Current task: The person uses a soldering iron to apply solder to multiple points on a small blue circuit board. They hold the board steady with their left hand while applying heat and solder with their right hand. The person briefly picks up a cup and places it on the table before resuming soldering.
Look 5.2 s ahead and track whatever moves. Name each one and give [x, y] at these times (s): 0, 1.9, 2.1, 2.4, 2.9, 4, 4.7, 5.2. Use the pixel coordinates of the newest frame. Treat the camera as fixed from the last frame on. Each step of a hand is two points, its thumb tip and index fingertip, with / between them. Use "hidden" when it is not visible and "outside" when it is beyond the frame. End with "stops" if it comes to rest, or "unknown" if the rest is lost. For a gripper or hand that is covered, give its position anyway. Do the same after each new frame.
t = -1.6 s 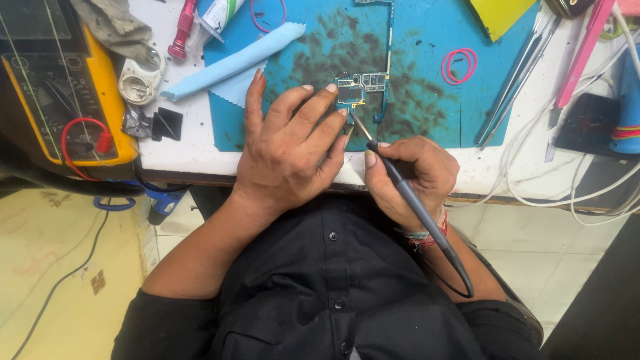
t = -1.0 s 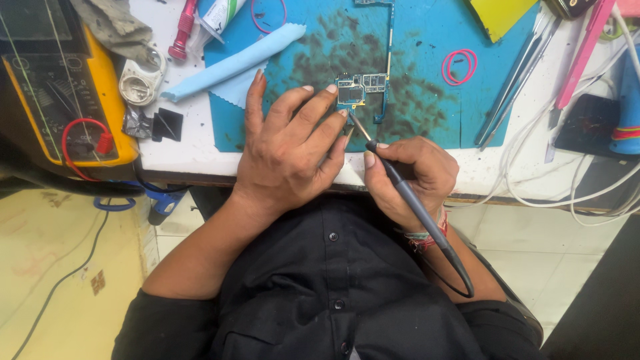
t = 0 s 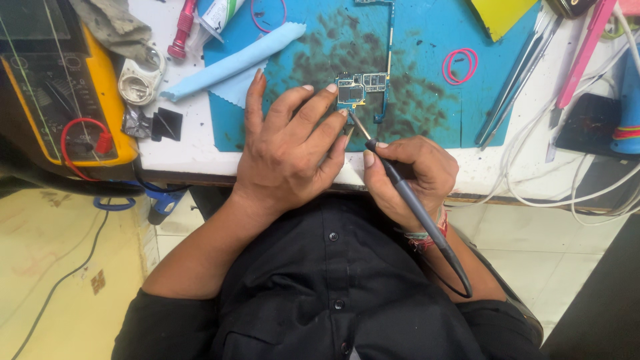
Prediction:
grey soldering iron: [398, 182] [398, 182] [398, 183] [398, 182] [475, 159] [572, 83] [559, 59] [578, 54]
right hand: [370, 152]/[384, 149] [369, 152]/[383, 148] [369, 151]/[383, 148] [369, 151]/[383, 147] [448, 109]/[467, 90] [544, 53]/[588, 16] [520, 45]/[579, 18] [536, 43]/[594, 9]

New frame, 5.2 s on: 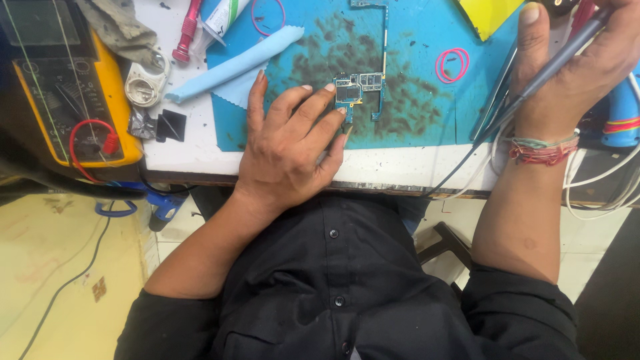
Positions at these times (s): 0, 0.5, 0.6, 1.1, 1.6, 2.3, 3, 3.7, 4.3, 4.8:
grey soldering iron: [570, 48] [550, 45] [556, 44] [565, 32] [546, 39] [422, 167] [406, 173] [408, 178] [408, 180] [402, 180]
pink utility knife: [581, 20] hidden hidden hidden [513, 117] [521, 95] stops
black charger box with display: [560, 7] [550, 15] [556, 18] [548, 17] [544, 18] [560, 10] stops
right hand: [529, 38]/[583, 3] [525, 33]/[577, 5] [526, 31]/[571, 11] [513, 50]/[574, 14] [506, 52]/outside [399, 145]/[414, 120] [378, 147]/[392, 134] [381, 150]/[394, 141] [379, 151]/[393, 145] [372, 153]/[388, 148]

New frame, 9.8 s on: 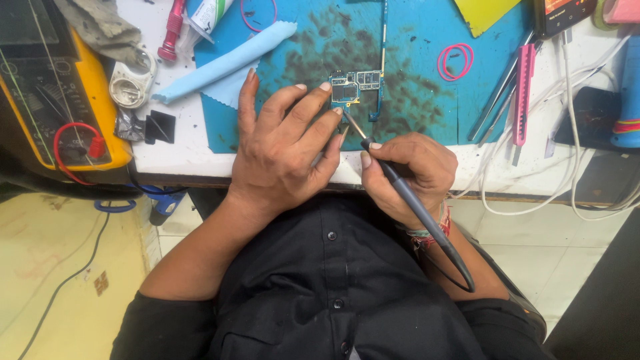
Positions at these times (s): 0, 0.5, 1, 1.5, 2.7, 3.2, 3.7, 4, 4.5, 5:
right hand: [366, 153]/[377, 147] [372, 153]/[384, 149] [376, 150]/[391, 147] [372, 149]/[384, 140] [367, 152]/[380, 147] stops

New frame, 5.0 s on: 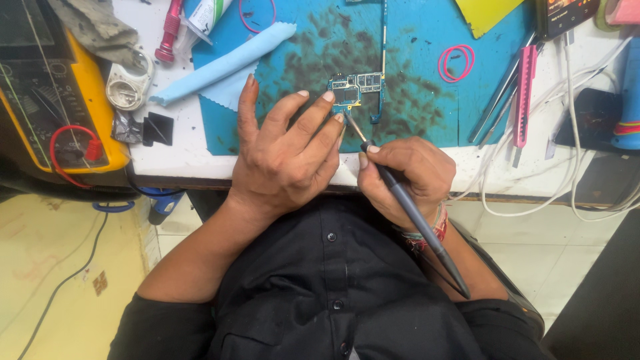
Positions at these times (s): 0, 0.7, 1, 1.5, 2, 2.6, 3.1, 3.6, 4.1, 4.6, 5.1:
grey soldering iron: [393, 186] [393, 185] [394, 184] [396, 185] [435, 193] [453, 194] [442, 197] [407, 180] [398, 183] stops
small blue circuit board: [354, 89] [355, 88] [355, 88] [354, 89] [358, 94] [363, 88] [338, 113] [332, 108] [331, 114] stops
light blue cleaning cloth: [224, 67] [224, 67] [224, 67] [224, 67] [224, 67] [216, 83] [201, 119] [195, 112] stops
left hand: [334, 140]/[333, 120] [334, 141]/[332, 120] [334, 141]/[333, 120] [333, 140]/[332, 120] [349, 147]/[344, 95] [346, 123]/[365, 68] [354, 138]/[337, 87] [327, 128]/[329, 116] [331, 138]/[331, 118] stops
right hand: [365, 157]/[376, 151] [366, 155]/[376, 149] [365, 154]/[374, 149] [369, 155]/[381, 148] [416, 160]/[428, 138] [443, 167]/[454, 136] [430, 162]/[428, 129] [374, 144]/[395, 124] [370, 151]/[383, 145] [369, 153]/[382, 151] [369, 155]/[382, 153]

